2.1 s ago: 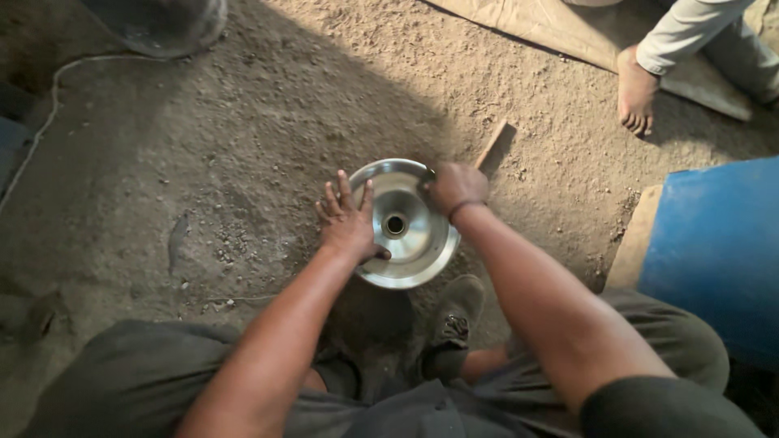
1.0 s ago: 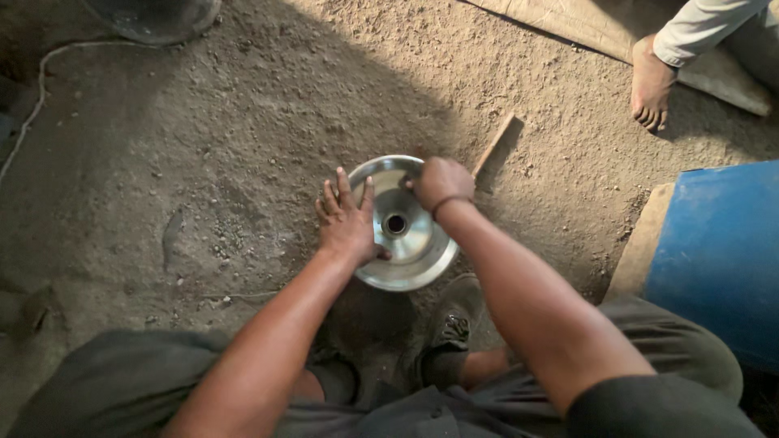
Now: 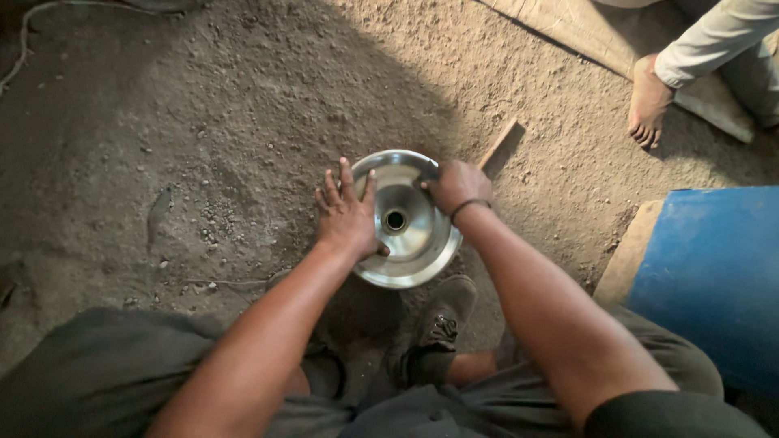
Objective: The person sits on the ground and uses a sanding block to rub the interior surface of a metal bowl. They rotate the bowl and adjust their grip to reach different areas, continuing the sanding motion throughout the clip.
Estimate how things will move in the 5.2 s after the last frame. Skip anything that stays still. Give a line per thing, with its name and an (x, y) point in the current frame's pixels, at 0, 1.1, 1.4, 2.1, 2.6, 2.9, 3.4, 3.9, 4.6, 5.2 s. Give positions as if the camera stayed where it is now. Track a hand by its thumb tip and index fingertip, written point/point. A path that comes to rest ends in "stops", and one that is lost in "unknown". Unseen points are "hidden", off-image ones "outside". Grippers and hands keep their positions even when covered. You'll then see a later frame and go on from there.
dark sanding block: (430, 178) (450, 208) (411, 167) (452, 194) (445, 190) (408, 171) (409, 171) (413, 172) (450, 219) (443, 226)
right hand: (419, 184)/(440, 185) (435, 208)/(451, 218) (409, 173)/(427, 177) (440, 197)/(454, 197) (437, 192)/(451, 191) (401, 177)/(421, 175) (399, 177)/(420, 172) (409, 176)/(430, 178) (440, 212)/(448, 213) (437, 219)/(453, 226)

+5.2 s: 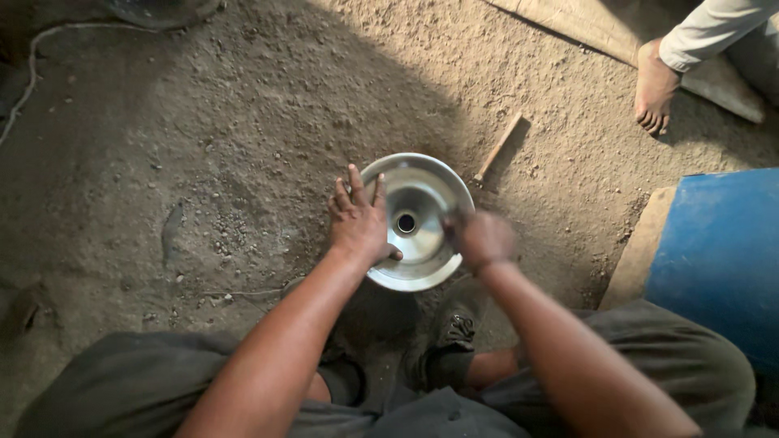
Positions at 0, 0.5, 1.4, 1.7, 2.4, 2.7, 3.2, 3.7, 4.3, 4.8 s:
round metal bowl with center hole: (405, 223) (407, 220) (391, 213) (380, 211) (374, 217) (379, 216) stops
dark sanding block: (453, 225) (459, 229) (433, 227) (433, 206) (418, 230) (426, 221) (426, 223) (421, 245) (427, 226) (424, 212)
left hand: (400, 258)/(378, 174) (400, 256)/(378, 171) (421, 228)/(430, 210) (427, 212)/(429, 197) (413, 253)/(421, 236) (420, 241)/(419, 230) (424, 248)/(419, 242) (421, 261)/(421, 245) (426, 248)/(422, 241) (433, 236)/(426, 231)
right hand: (446, 219)/(462, 225) (449, 225)/(469, 237) (432, 228)/(428, 228) (444, 178)/(447, 169) (434, 179)/(422, 166) (438, 178)/(426, 167) (440, 180)/(432, 171) stops

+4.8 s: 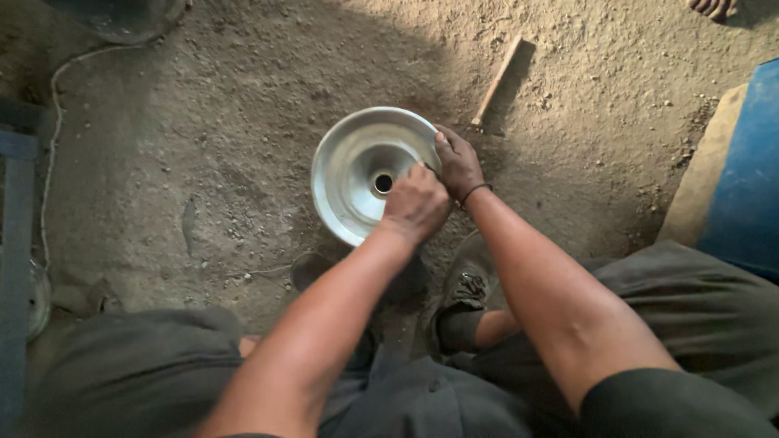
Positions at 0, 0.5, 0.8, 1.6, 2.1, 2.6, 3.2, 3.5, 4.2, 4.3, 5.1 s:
dark sanding block: (426, 172) (422, 182) (422, 171) (426, 171) (430, 160) (425, 173) (430, 203) (429, 157) (394, 250) (419, 245) (322, 207)
left hand: (438, 195)/(432, 191) (425, 203)/(421, 190) (422, 198)/(418, 189) (431, 201)/(426, 199) (435, 188)/(431, 185) (436, 189)/(427, 174) (432, 228)/(426, 227) (426, 189)/(423, 183) (387, 252)/(390, 241) (412, 245)/(414, 238) (329, 225)/(328, 217)

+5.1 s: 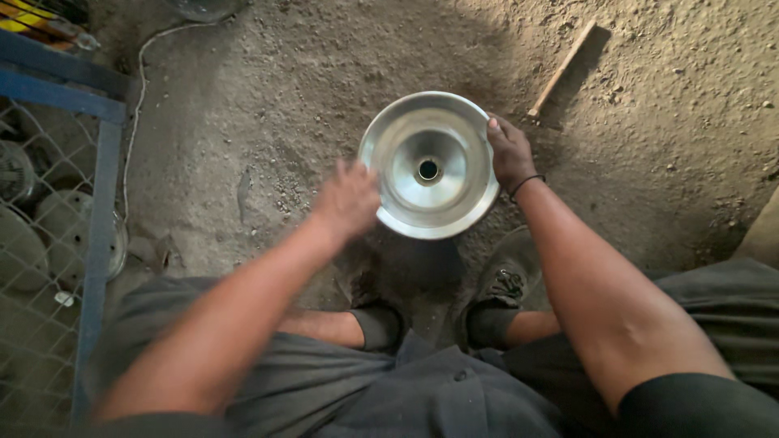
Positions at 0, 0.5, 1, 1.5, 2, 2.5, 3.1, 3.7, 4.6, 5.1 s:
round metal bowl with center hole: (428, 167) (426, 166) (425, 168) (424, 170) (422, 170) (423, 170) (426, 169) (446, 168) (456, 166) (456, 165)
dark sanding block: (365, 189) (382, 183) (403, 184) (397, 167) (396, 187) (405, 198) (417, 196) (409, 197) (411, 187) (409, 176)
left hand: (370, 206)/(370, 199) (384, 190)/(389, 175) (396, 192)/(400, 181) (398, 169)/(407, 151) (403, 187)/(408, 173) (401, 197)/(407, 182) (414, 211)/(414, 180) (401, 146)/(389, 138) (396, 153)/(391, 146) (393, 153)/(386, 149)
right hand: (488, 116)/(475, 112) (484, 116)/(473, 113) (483, 116)/(471, 112) (482, 119)/(469, 116) (480, 120)/(471, 117) (480, 119)/(471, 115) (485, 120)/(491, 110) (399, 226)/(419, 172) (398, 224)/(421, 151) (398, 227)/(420, 151)

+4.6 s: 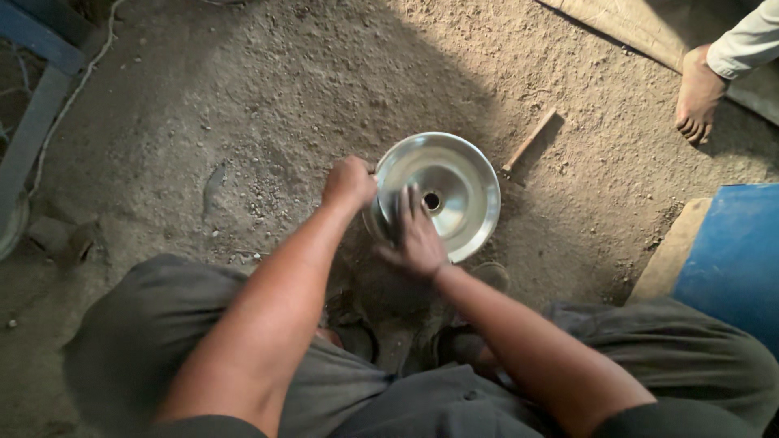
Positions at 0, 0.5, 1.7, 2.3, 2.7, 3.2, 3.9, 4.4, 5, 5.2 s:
dark sanding block: (394, 212) (394, 201) (392, 194) (390, 199) (394, 213) (395, 210) (397, 223) (440, 238) (453, 171) (459, 223)
right hand: (375, 245)/(410, 180) (374, 248)/(409, 180) (369, 243)/(408, 177) (371, 249)/(405, 182) (370, 256)/(400, 188) (365, 252)/(402, 189) (368, 268)/(402, 206) (417, 279)/(434, 212) (448, 227)/(441, 182) (435, 256)/(448, 207)

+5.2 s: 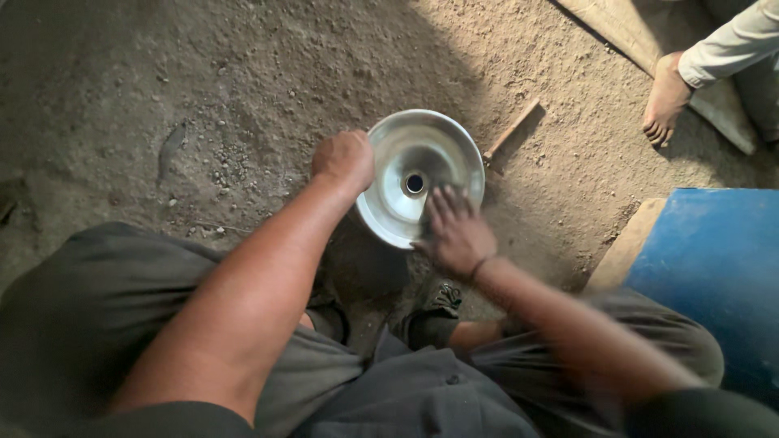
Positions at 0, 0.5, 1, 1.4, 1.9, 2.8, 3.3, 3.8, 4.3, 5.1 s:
dark sanding block: (437, 207) (414, 146) (426, 135) (430, 145) (413, 144) (381, 154) (447, 143) (408, 152) (441, 169) (441, 169)
left hand: (358, 153)/(358, 151) (359, 150)/(358, 152) (356, 152)/(356, 153) (363, 182)/(350, 139) (360, 178)/(350, 144) (356, 182)/(347, 147) (359, 179)/(347, 140) (368, 171)/(354, 138) stops
right hand: (411, 240)/(427, 191) (401, 211)/(405, 168) (415, 167)/(425, 147) (426, 169)/(460, 148) (413, 167)/(439, 158) (406, 171)/(424, 163) (442, 165)/(478, 159) (418, 159)/(437, 154) (433, 190)/(460, 198) (434, 188)/(467, 184)

